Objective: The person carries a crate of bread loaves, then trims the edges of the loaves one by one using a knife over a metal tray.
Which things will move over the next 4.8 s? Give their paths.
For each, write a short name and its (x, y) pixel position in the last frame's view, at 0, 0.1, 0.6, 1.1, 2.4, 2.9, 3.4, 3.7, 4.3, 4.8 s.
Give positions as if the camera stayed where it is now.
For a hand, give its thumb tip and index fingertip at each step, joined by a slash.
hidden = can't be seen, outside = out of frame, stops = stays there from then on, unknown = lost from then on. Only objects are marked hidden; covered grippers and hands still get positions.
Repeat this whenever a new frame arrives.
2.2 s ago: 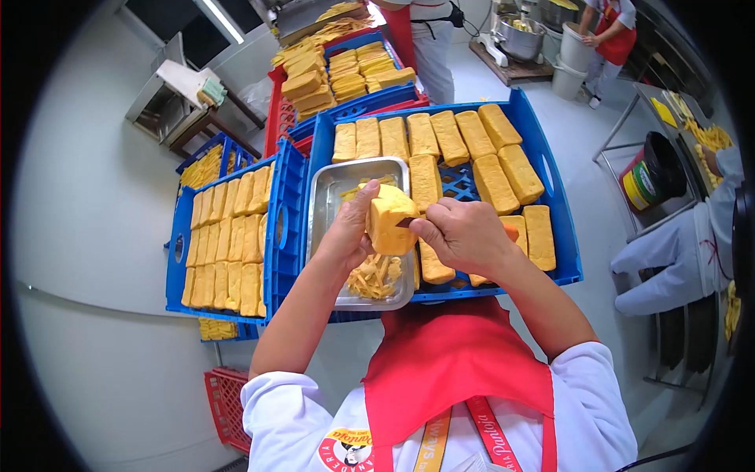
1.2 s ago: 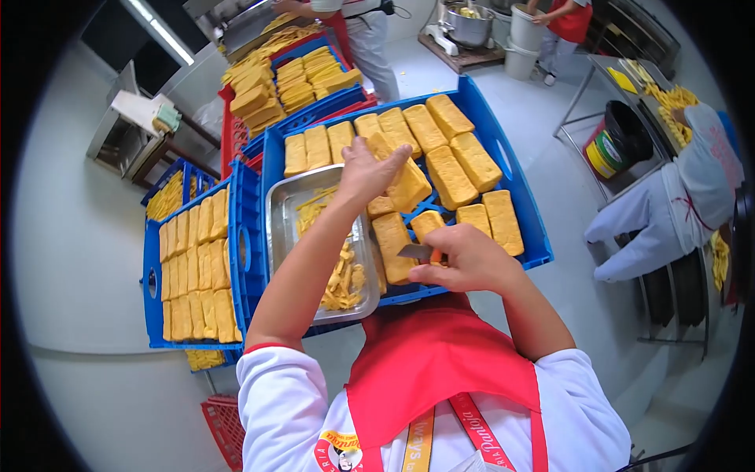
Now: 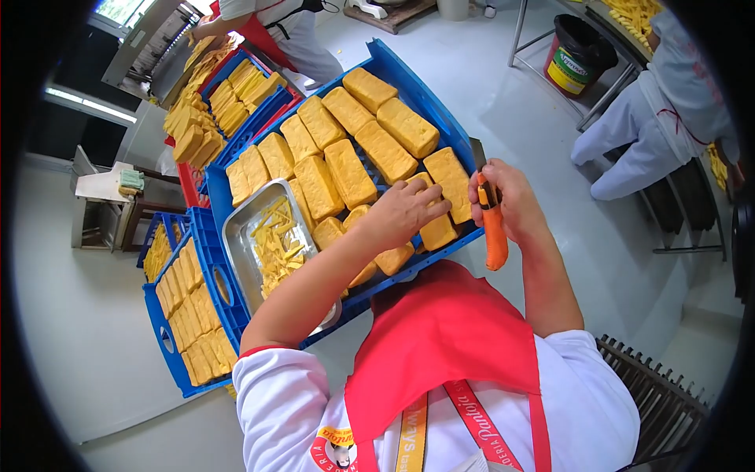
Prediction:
orange-handled knife: (490, 212) (491, 208) (350, 224) (270, 288) (268, 292) (304, 290) (283, 288) (283, 273) (309, 261) (378, 196)
yellow bread loaf: (431, 216) (425, 223) (296, 248) (246, 309) (247, 301) (247, 294) (238, 297) (253, 296) (253, 282) (320, 224)
left hand: (416, 226)/(449, 205) (407, 229)/(441, 206) (298, 264)/(267, 233) (263, 301)/(228, 319) (262, 299)/(236, 309) (258, 298)/(234, 299) (217, 300)/(233, 280) (222, 292)/(249, 271) (224, 280)/(246, 264) (309, 211)/(286, 189)
right hand: (485, 161)/(475, 182) (486, 160)/(477, 179) (338, 230)/(365, 235) (261, 293)/(289, 292) (256, 332)/(286, 294) (270, 334)/(301, 298) (264, 303)/(295, 288) (257, 296)/(281, 281) (284, 315)/(305, 287) (335, 200)/(361, 207)

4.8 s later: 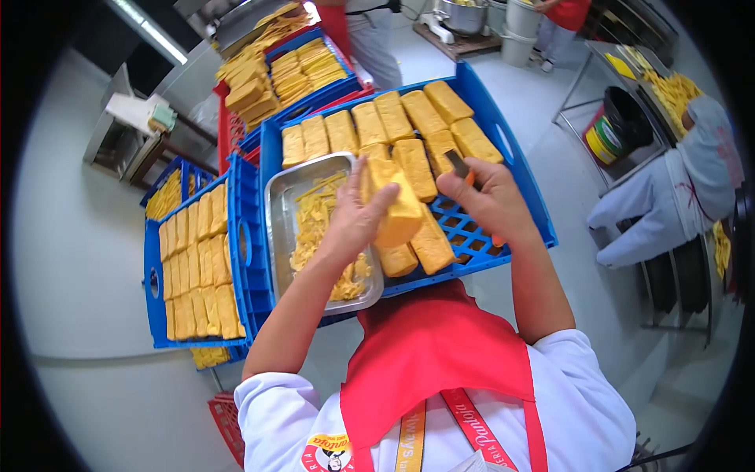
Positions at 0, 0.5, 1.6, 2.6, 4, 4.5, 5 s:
orange-handled knife: (474, 189) (546, 226) (361, 235) (343, 267) (336, 235) (350, 226) (350, 252)
yellow bread loaf: (393, 203) (476, 223) stops
yellow bread loaf: (444, 153) (454, 162) (312, 240) (280, 250) (283, 243) (288, 238) (286, 233)
left hand: (394, 186)/(363, 162) (441, 181)/(457, 162) (331, 257)/(309, 218) (305, 254)/(266, 247) (254, 235)/(273, 221) (260, 233)/(278, 222) (267, 241)/(263, 233)
right hand: (438, 179)/(451, 195) (524, 206)/(528, 221) (323, 276)/(354, 242) (305, 245)/(325, 264) (322, 236)/(339, 243) (311, 233)/(334, 230) (302, 231)/(328, 245)

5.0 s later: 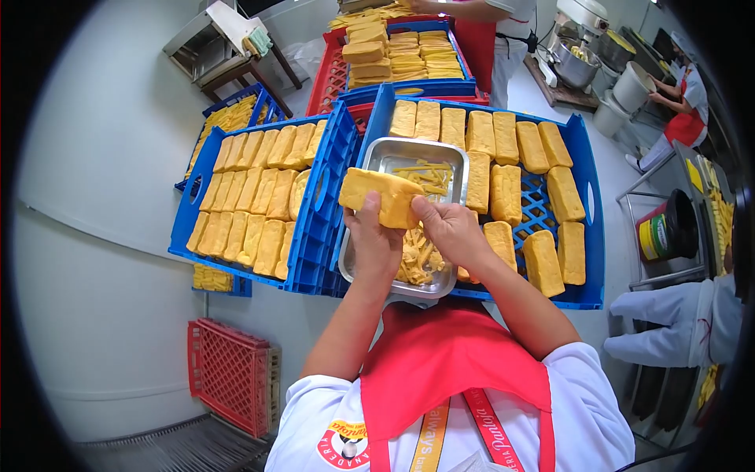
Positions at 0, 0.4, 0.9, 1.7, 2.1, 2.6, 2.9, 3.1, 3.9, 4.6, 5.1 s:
orange-handled knife: (448, 242) (465, 237) (609, 276) (598, 278) (532, 225) (475, 232) (477, 234) (479, 232) (458, 231) (465, 208) (457, 226)
yellow bread loaf: (381, 197) (366, 174) (532, 197) stops
yellow bread loaf: (565, 194) (565, 194) (565, 194) (586, 165) (457, 199) (388, 229) (398, 225) (399, 220) (399, 217) (389, 212) (400, 222)
left hand: (371, 196)/(359, 187) (372, 172)/(325, 162) (558, 191)/(529, 145) (578, 181)/(595, 149) (445, 225)/(443, 177) (381, 253)/(369, 214) (392, 249)/(380, 211) (390, 243)/(379, 207) (391, 241)/(375, 206) (366, 199)/(390, 196) (376, 197)/(406, 196)
right hand: (416, 203)/(425, 227) (417, 256)/(448, 232) (599, 249)/(595, 260) (587, 256)/(583, 264) (526, 211)/(527, 230) (432, 224)/(456, 233) (430, 229)/(456, 240) (431, 240)/(458, 241) (418, 226)/(439, 243) (458, 203)/(467, 216) (419, 229)/(440, 229)

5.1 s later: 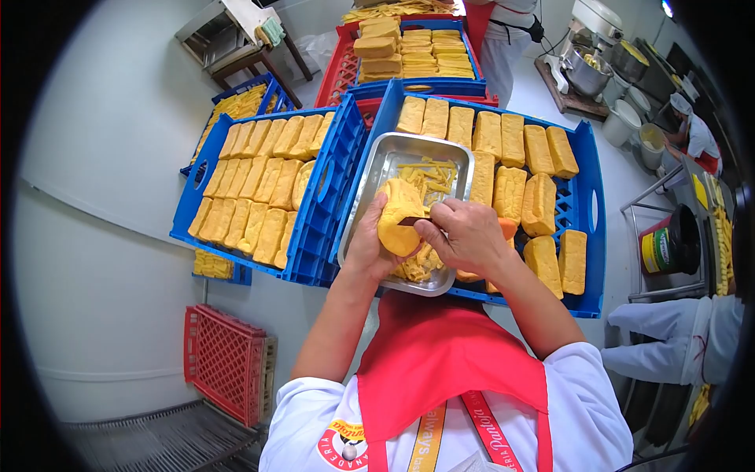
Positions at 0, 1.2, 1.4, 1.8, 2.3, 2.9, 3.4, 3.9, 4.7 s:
orange-handled knife: (458, 224) (464, 217) (461, 230) (433, 216) (423, 212) (425, 211) (436, 238) (437, 228) (435, 231)
yellow bread loaf: (401, 217) (400, 206) (378, 197) (385, 218) (390, 228) (392, 226) (390, 216) (393, 214) (391, 209)
left hand: (379, 191)/(409, 192) (386, 185)/(408, 189) (357, 199)/(382, 176) (363, 204)/(396, 191) (375, 211)/(402, 202) (378, 204)/(406, 199) (376, 193)/(404, 189) (384, 190)/(407, 188) (384, 185)/(408, 185)
right hand: (420, 225)/(441, 227) (410, 241)/(441, 229) (417, 254)/(445, 239) (422, 205)/(440, 220) (407, 201)/(419, 216) (412, 200)/(427, 214) (406, 229)/(425, 238) (408, 216)/(426, 228) (405, 220)/(423, 232)

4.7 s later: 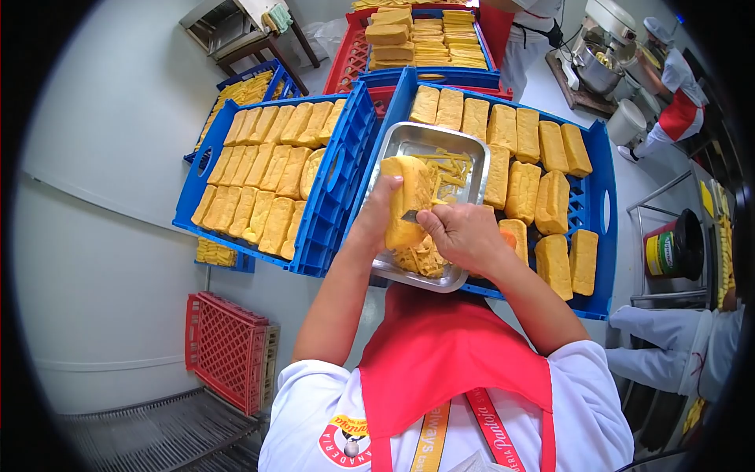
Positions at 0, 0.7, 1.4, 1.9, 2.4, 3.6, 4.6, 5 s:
orange-handled knife: (451, 227) (454, 225) (463, 214) (466, 209) (481, 212) (487, 214) (484, 214) (470, 220)
yellow bread loaf: (406, 202) (411, 202) (394, 200) (399, 206) (399, 211) (397, 217) (405, 204) (411, 214)
left hand: (399, 177)/(423, 178) (404, 175)/(426, 179) (374, 190)/(406, 175) (391, 206)/(406, 176) (394, 196)/(413, 194) (397, 201)/(419, 198) (413, 232)/(403, 179) (412, 238)/(410, 190)
right hand: (422, 214)/(438, 227) (426, 214)/(442, 227) (437, 204)/(452, 210) (436, 195)/(455, 205) (441, 205)/(462, 210) (438, 214)/(464, 215) (458, 194)/(473, 212) (440, 215)/(462, 225)

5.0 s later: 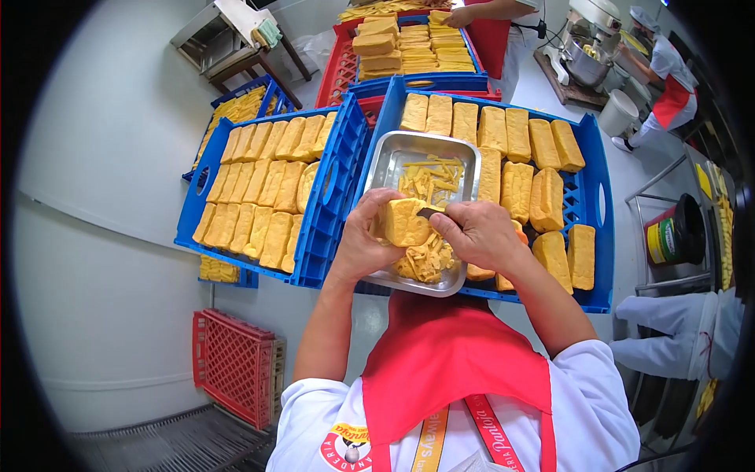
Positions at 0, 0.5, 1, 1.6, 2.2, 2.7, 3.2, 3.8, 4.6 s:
orange-handled knife: (462, 224) (485, 235) (644, 268) (618, 283) (619, 281) (618, 281) (620, 280) (621, 265) (516, 225)
yellow bread loaf: (551, 261) (551, 261) (551, 261) (551, 261) (559, 263) (565, 269) (572, 263) (543, 294) (543, 294)
yellow bread loaf: (405, 222) (394, 193) (573, 185) (580, 195) stops
yellow bread loaf: (580, 256) (580, 256) (580, 256) (580, 256) (580, 256) (580, 256) (580, 256) (578, 253) (465, 227)
left hand: (407, 245)/(402, 198) (393, 210)/(387, 173) (563, 188)/(599, 189) (544, 200)/(546, 178) (556, 268)/(596, 263) (552, 276)/(560, 258) (548, 259)/(556, 246) (569, 274)/(588, 257) (480, 251)/(464, 197)
right hand: (431, 221)/(455, 229) (433, 256)/(457, 238) (633, 253)/(631, 262) (612, 278)/(614, 285) (611, 278)/(611, 282) (611, 278)/(612, 283) (609, 275)/(612, 275) (612, 259)/(616, 263) (494, 236)/(504, 222)

